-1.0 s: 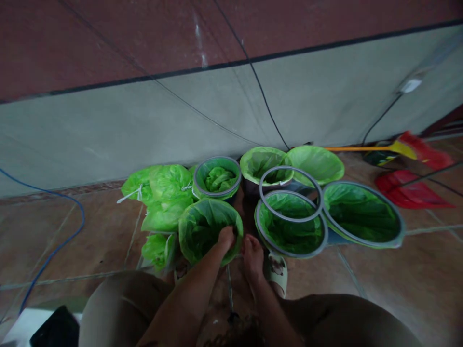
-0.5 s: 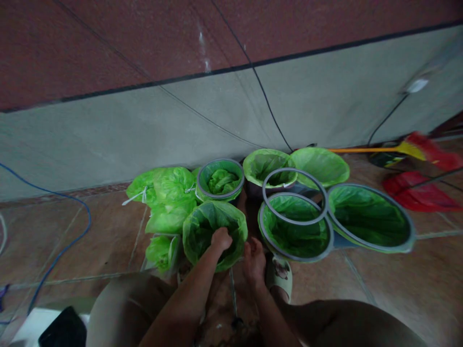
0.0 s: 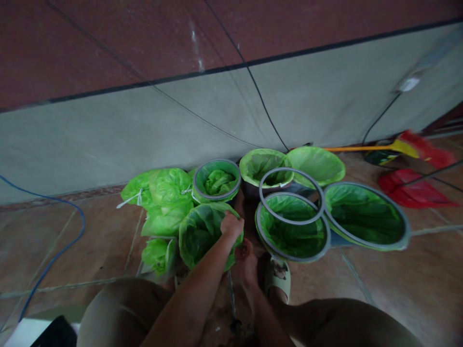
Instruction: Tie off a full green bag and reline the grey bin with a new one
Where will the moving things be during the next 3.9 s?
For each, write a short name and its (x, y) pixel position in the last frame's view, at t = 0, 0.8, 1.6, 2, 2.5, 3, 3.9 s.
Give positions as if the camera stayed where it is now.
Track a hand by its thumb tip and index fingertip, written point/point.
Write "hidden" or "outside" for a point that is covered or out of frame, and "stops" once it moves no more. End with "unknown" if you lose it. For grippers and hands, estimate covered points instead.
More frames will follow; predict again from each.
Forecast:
green bin liner bag: (210, 236) (212, 241) (212, 244) (214, 246) (215, 249) (215, 248) (218, 246)
left hand: (241, 219)/(230, 214) (244, 264)/(237, 251) (236, 233)/(238, 235) (208, 205)/(207, 201) (209, 215)/(211, 212) (208, 221)/(207, 209) (188, 217)/(191, 220)
right hand: (238, 248)/(241, 238) (247, 239)/(246, 240) (253, 248)/(249, 246) (237, 210)/(235, 207) (231, 219)/(230, 215) (226, 212)/(228, 205) (242, 225)/(246, 226)

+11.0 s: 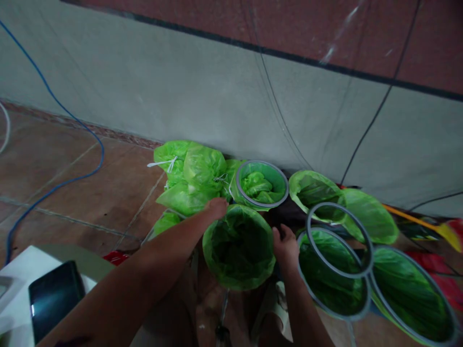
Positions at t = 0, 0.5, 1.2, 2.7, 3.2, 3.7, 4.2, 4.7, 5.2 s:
grey plastic bin ring: (340, 240) (340, 240) (340, 240) hidden (277, 249) (247, 261) (251, 254) (248, 253) (243, 250)
left hand: (228, 204)/(225, 209) (223, 217)/(222, 216) (242, 207)/(238, 210) unknown
right hand: (273, 229)/(279, 225) (262, 226)/(261, 223) (251, 211)/(250, 211) unknown

